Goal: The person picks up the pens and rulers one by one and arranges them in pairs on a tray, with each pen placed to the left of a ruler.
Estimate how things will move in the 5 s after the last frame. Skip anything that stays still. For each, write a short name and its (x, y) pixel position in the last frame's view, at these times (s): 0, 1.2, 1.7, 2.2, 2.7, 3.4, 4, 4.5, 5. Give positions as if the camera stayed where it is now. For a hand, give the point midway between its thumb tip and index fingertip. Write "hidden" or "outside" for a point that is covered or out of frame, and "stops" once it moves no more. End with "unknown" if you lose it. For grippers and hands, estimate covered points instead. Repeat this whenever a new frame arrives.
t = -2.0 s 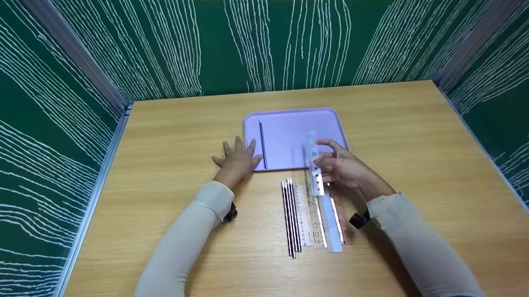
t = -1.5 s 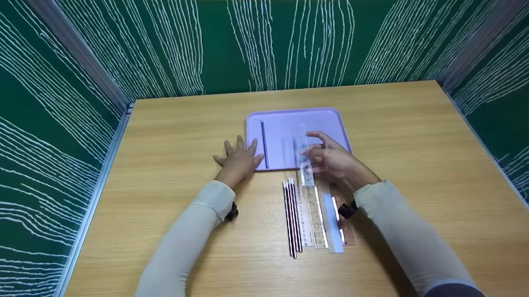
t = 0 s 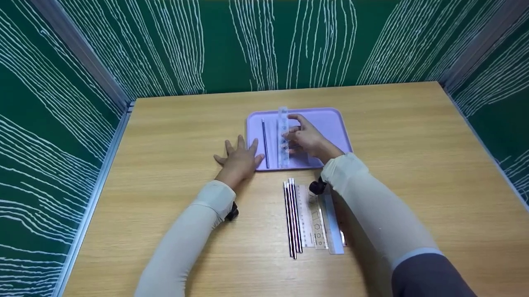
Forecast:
clear plastic ruler: (283, 138) (275, 140) stops
right hand: (297, 124) (288, 135) (287, 137) (286, 146) (286, 145) (292, 144) (300, 149) (302, 157) (303, 167)

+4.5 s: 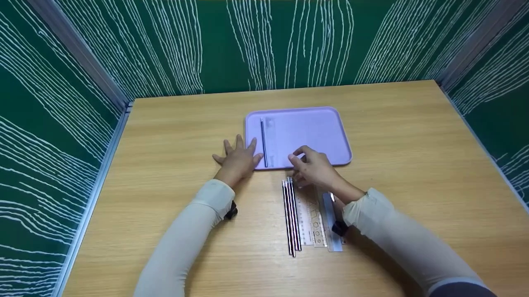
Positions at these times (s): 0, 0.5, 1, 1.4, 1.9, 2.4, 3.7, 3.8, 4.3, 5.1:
dark striped pencil: (296, 214) (296, 214) (296, 214) (296, 214) (296, 214) (296, 214) (300, 210) (300, 210) (299, 205) (297, 195)
right hand: (299, 156) (301, 166) (303, 171) (303, 176) (302, 182) (300, 189) (303, 188) (303, 187) (302, 186) (304, 175)

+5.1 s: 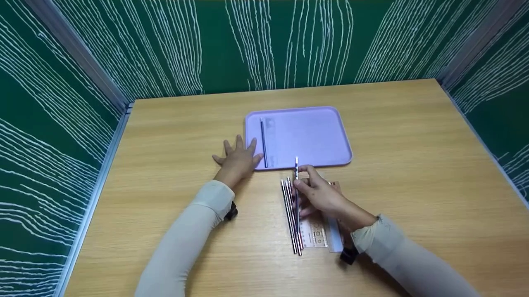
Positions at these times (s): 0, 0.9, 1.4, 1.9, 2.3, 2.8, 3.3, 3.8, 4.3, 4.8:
dark striped pencil: (298, 196) (293, 190) (291, 184) (291, 177) (288, 165) (287, 155) (285, 149) (282, 141) stops
right hand: (304, 175) (300, 181) (300, 174) (298, 166) (296, 156) (296, 146) (293, 140) (290, 130) stops

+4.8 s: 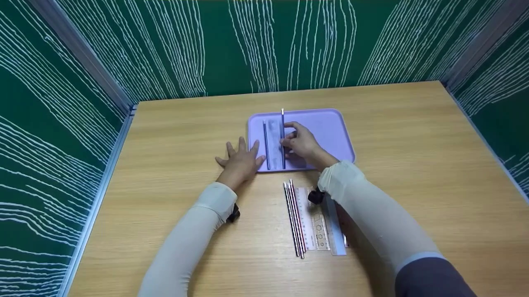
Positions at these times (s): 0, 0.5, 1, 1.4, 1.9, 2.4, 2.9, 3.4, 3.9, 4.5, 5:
right hand: (292, 132) (291, 137) (293, 142) (294, 145) (300, 144) (311, 142) (324, 148) (340, 157) (345, 167) (347, 178) (348, 184)

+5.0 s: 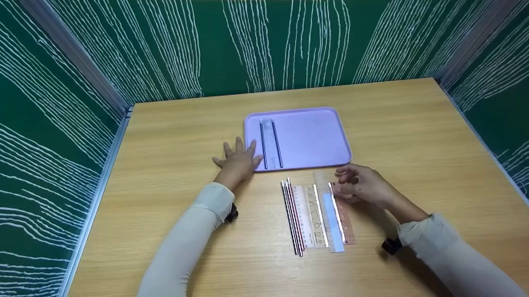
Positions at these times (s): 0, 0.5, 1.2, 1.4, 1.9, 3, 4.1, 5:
pink stencil ruler: (342, 213) (342, 213) (341, 213) (341, 213) (341, 213) (339, 202) (339, 186) (317, 165)
right hand: (345, 181) (347, 186) (345, 193) (346, 194) (348, 194) (347, 188) (349, 172) (329, 152)

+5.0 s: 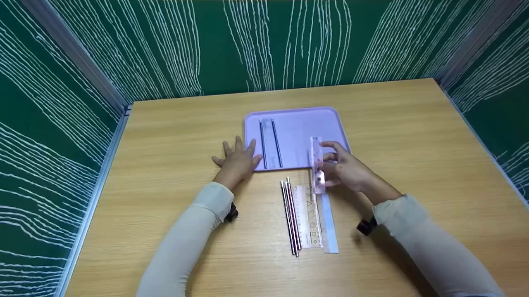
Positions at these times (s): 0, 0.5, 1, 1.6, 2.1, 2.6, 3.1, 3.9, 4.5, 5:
pink stencil ruler: (317, 165) (302, 154) (294, 148) (289, 143) (287, 141) (285, 143) stops
right hand: (329, 153) (313, 142) (306, 136) (300, 131) (298, 130) (297, 131) (300, 132) (300, 135) (302, 136) (307, 141)

